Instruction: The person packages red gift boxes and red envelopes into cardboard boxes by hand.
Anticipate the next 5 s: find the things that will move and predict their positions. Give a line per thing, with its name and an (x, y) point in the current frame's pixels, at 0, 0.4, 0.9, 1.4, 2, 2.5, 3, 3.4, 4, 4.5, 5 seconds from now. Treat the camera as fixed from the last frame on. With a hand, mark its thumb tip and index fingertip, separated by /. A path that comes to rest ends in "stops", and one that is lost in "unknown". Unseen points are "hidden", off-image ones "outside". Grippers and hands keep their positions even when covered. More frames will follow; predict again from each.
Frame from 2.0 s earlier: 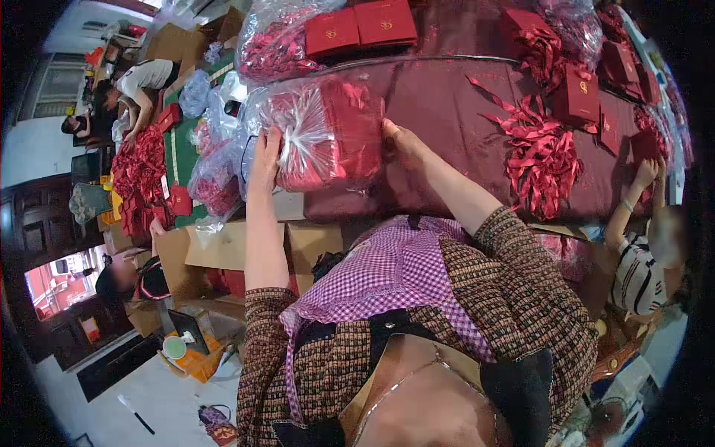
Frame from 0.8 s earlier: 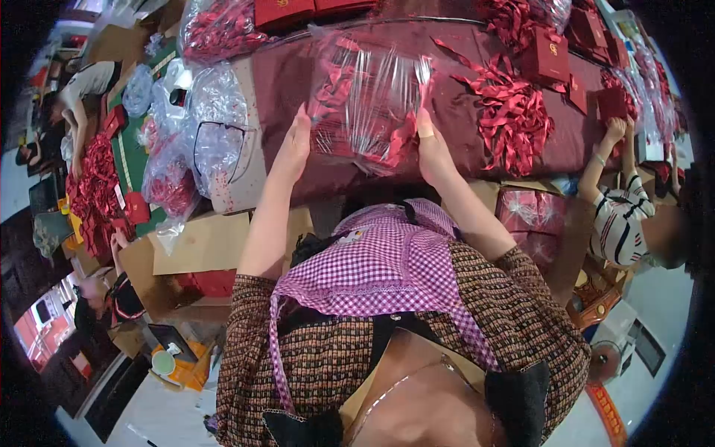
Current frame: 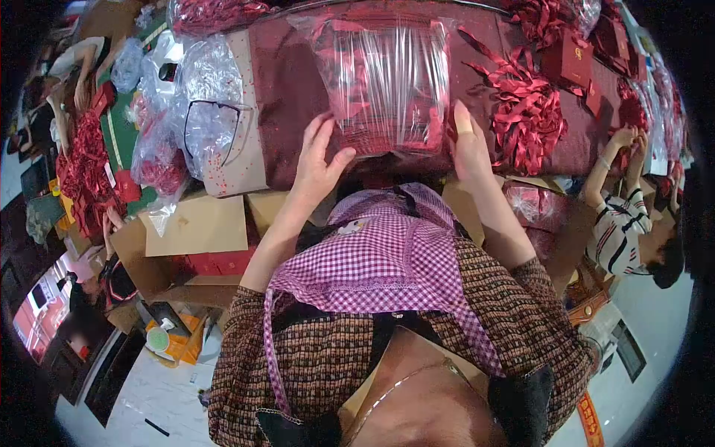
left hand: (352, 152)/(330, 118) (382, 163)/(344, 108) (362, 125)/(346, 101) (356, 120)/(342, 99) (347, 69)/(334, 57) (337, 47)/(317, 36) (340, 45)/(324, 33) (332, 39)/(302, 25) (330, 26)/(320, 23) (337, 30)/(304, 22) (331, 29)/(316, 31)
right hand: (463, 103)/(445, 100) (436, 108)/(440, 102) (428, 112)/(435, 97) (447, 110)/(461, 95) (415, 87)/(418, 76) (458, 48)/(449, 45) (421, 51)/(427, 60) (459, 16)/(447, 20) (386, 19)/(403, 8) (404, 21)/(432, 4) (411, 33)/(429, 24)

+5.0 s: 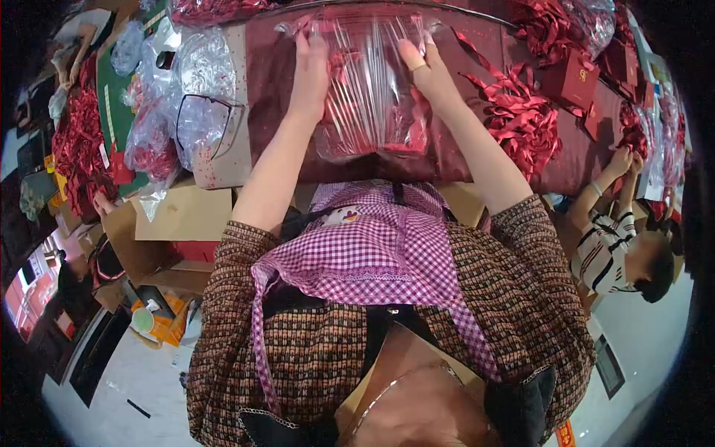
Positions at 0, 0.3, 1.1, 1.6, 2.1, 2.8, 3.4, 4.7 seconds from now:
plastic-wrapped bundle of red gift bags: (370, 89) (370, 87) (369, 87) (366, 79) (373, 85) (384, 69) (371, 88) (347, 71)
left hand: (320, 37)/(308, 34) (315, 87)/(309, 72) (341, 120)/(344, 108) (338, 121)/(334, 106) (407, 6)/(374, 9) (291, 81)/(286, 83) (329, 122)/(288, 68) (291, 109)/(269, 92)
right hand: (404, 44)/(425, 33) (435, 69)/(425, 69) (413, 125)/(432, 100) (423, 126)/(433, 104) (433, 131)/(393, 126) (432, 143)/(454, 105) (446, 79)/(464, 51) (421, 113)/(432, 97)

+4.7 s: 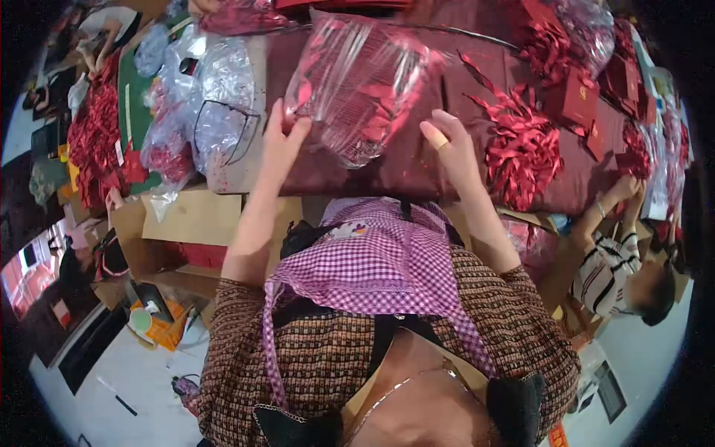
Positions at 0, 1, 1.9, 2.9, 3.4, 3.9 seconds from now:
plastic-wrapped bundle of red gift bags: (357, 87) (365, 89) (374, 91) stops
left hand: (305, 119)/(285, 103) (323, 119)/(311, 100) (346, 99)/(336, 82) (338, 75)/(329, 53) (323, 54)/(294, 43) (333, 44)/(325, 39)
right hand: (424, 127)/(435, 114) (393, 129)/(421, 97) (414, 80)/(439, 61) (400, 54)/(410, 41) (402, 29)/(425, 16) (387, 38)/(406, 25)

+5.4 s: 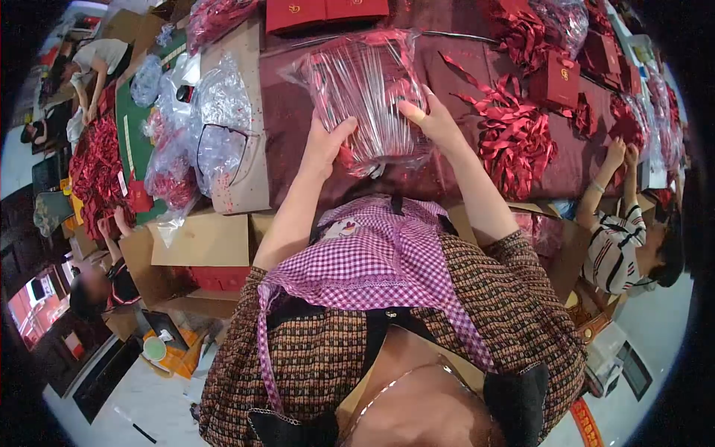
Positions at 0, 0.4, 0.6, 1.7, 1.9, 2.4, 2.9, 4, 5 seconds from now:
plastic-wrapped bundle of red gift bags: (366, 101) (366, 104) (367, 106) (375, 96) (379, 97) (394, 122) (410, 146) (475, 357) (479, 353)
left hand: (353, 120)/(336, 101) (347, 118)/(342, 107) (341, 117)/(334, 105) (355, 33)/(343, 32) (358, 31)/(349, 27) (366, 64)/(370, 75) (364, 82)/(369, 82) (500, 327)/(495, 325) (492, 324)/(490, 313)
right hand: (401, 105)/(418, 83) (400, 101)/(408, 89) (414, 104)/(419, 91) (380, 152)/(382, 160) (389, 150)/(387, 160) (446, 147)/(431, 150) (466, 165)/(447, 178) (471, 385)/(469, 372) (487, 377)/(483, 368)

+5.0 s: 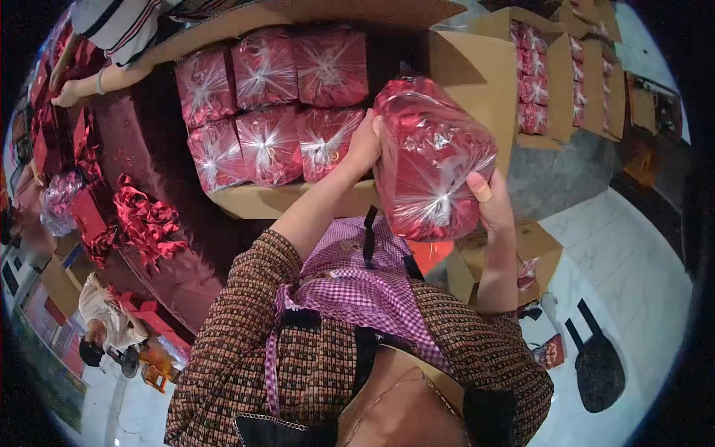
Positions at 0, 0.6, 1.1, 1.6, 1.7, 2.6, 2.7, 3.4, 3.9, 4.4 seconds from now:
plastic-wrapped bundle of red gift bags: (430, 159) (426, 157) (420, 147) (414, 143) (412, 145) (406, 140) (406, 140) (400, 137) (399, 130) (395, 133)
left hand: (379, 116)/(370, 109) (371, 121)/(371, 120) (366, 110)/(357, 124) (423, 140)/(414, 108) (425, 135)/(415, 107) (334, 147)/(334, 134) (334, 146)/(335, 137) (335, 148)/(334, 148) (338, 152)/(334, 149) (349, 178)/(343, 139)
right hand: (474, 174)/(467, 152) (464, 175)/(464, 145) (445, 158)/(453, 132) (428, 143)/(440, 127) (427, 140)/(445, 126) (372, 147)/(385, 110) (372, 143)/(382, 109) (370, 130)/(377, 105) (369, 123)/(382, 101) (386, 119)/(394, 94)

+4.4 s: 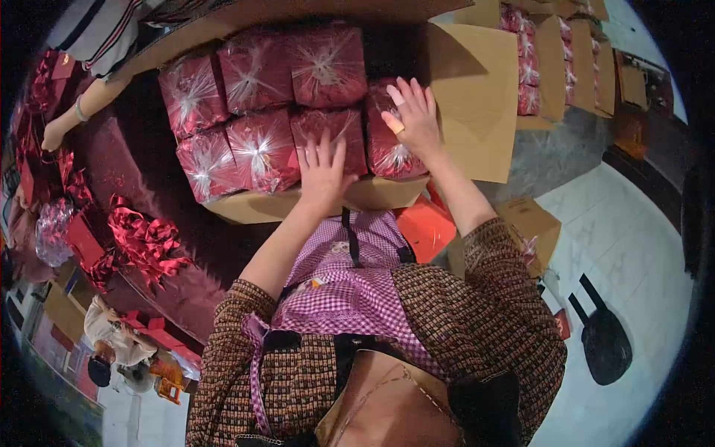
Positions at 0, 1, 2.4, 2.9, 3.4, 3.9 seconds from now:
plastic-wrapped bundle of red gift bags: (397, 129) (397, 133) (399, 145) (399, 145) hidden hidden
left hand: (351, 177)/(342, 138) (394, 172)/(406, 148) (404, 197)/(401, 161) (265, 309)/(251, 303) (293, 365)/(291, 359) (346, 359)/(351, 352)
right hand: (386, 114)/(392, 87) (352, 67)/(350, 61) (396, 87)/(396, 73) (319, 259)/(312, 250) (264, 317)/(263, 308) (250, 307)/(249, 299)

